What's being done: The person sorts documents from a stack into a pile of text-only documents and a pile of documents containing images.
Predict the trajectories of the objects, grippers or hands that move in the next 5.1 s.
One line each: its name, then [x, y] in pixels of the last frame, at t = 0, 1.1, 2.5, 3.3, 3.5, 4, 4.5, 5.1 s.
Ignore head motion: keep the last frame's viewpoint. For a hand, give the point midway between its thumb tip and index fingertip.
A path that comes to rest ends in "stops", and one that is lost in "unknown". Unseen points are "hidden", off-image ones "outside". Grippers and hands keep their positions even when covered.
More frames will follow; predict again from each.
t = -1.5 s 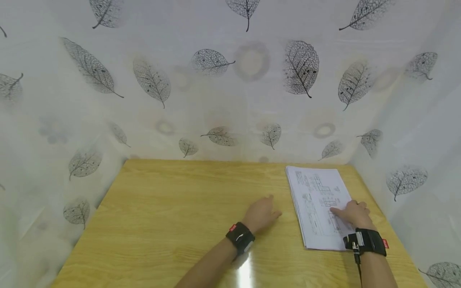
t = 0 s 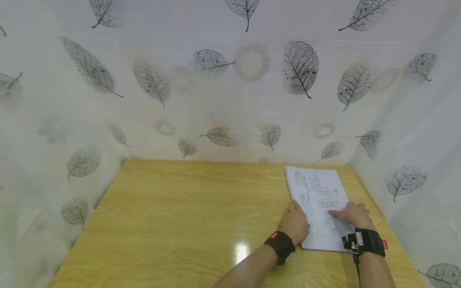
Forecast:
document covered with technical drawings: [323, 204] [323, 204] [328, 203] [307, 193] [300, 193] [278, 190] [261, 190] [241, 192]
left hand: [301, 212] [302, 217] [306, 213] [278, 194] [271, 192] [248, 191] [231, 194] [210, 197]
right hand: [339, 214] [339, 213] [341, 209] [323, 199] [316, 198] [292, 204] [281, 203] [261, 204]

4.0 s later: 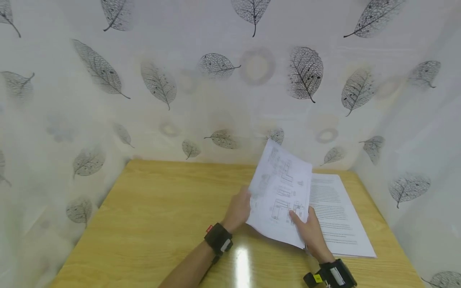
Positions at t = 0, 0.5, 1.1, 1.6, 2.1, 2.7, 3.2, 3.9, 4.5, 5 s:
document covered with technical drawings: [281, 193] [264, 193] [244, 194] [219, 198] [202, 200] [196, 201] stops
left hand: [251, 194] [234, 196] [213, 198] [190, 206] [172, 208] [166, 210] [165, 209] [180, 207] [216, 208] [245, 211]
right hand: [295, 207] [283, 206] [264, 206] [239, 206] [219, 210] [215, 212] [216, 213] [222, 214] [254, 207] [302, 202]

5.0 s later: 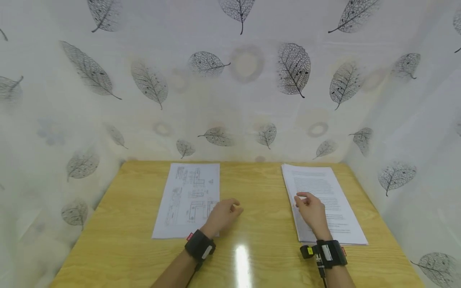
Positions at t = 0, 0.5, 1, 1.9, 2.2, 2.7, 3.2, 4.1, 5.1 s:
document with full page of text: [321, 202] [321, 202] [321, 202] [321, 202] [321, 202] [321, 202] [321, 202] [325, 201] [309, 190]
left hand: [240, 207] [267, 210] [288, 213] [299, 209] [297, 207] [297, 208] [297, 206] [307, 211] [284, 200]
right hand: [295, 196] [325, 203] [346, 213] [346, 213] [346, 212] [345, 213] [345, 213] [345, 211] [338, 201]

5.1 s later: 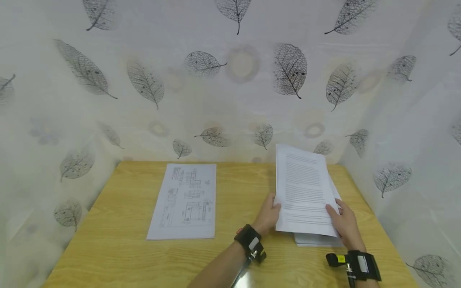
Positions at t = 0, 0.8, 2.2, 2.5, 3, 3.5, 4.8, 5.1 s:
document with full page of text: [305, 190] [275, 185] [250, 198] stops
document with small corner diagram: [318, 239] [318, 239] [318, 239] [318, 239] [318, 239] [318, 239] [318, 239] [316, 203]
left hand: [280, 201] [249, 194] [224, 208] [224, 208] [224, 205] [247, 200] [293, 213] [295, 212]
right hand: [334, 202] [300, 197] [275, 205] [275, 205] [279, 205] [291, 199] [342, 215] [342, 214]

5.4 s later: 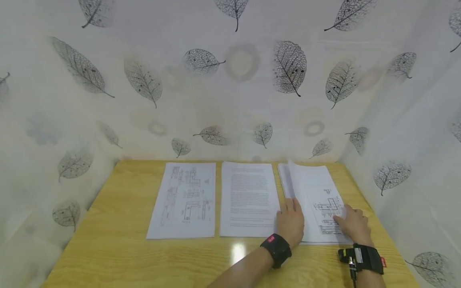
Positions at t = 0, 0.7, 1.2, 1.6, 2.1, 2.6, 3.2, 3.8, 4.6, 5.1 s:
document with small corner diagram: [318, 201] [315, 196] [309, 184] [288, 180] [258, 182] [234, 185] [200, 189] [188, 194] [186, 198] [187, 198]
left hand: [297, 209] [289, 203] [281, 196] [260, 190] [229, 188] [203, 192] [168, 197] [157, 202] [151, 213] [153, 213]
right hand: [342, 212] [339, 210] [337, 197] [312, 193] [281, 196] [253, 200] [223, 211] [211, 211] stops

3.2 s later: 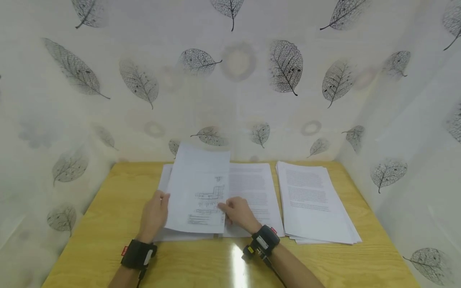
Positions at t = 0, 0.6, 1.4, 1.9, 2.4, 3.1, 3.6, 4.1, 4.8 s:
document with small corner diagram: [198, 190] [186, 195] [184, 199] stops
left hand: [166, 199] [154, 204] [149, 216] [150, 215] [192, 202] [239, 205] [277, 210] [287, 209] [291, 209]
right hand: [221, 211] [210, 212] [209, 214] [210, 214] [240, 198] [303, 193] [330, 204] [335, 209] [337, 205]

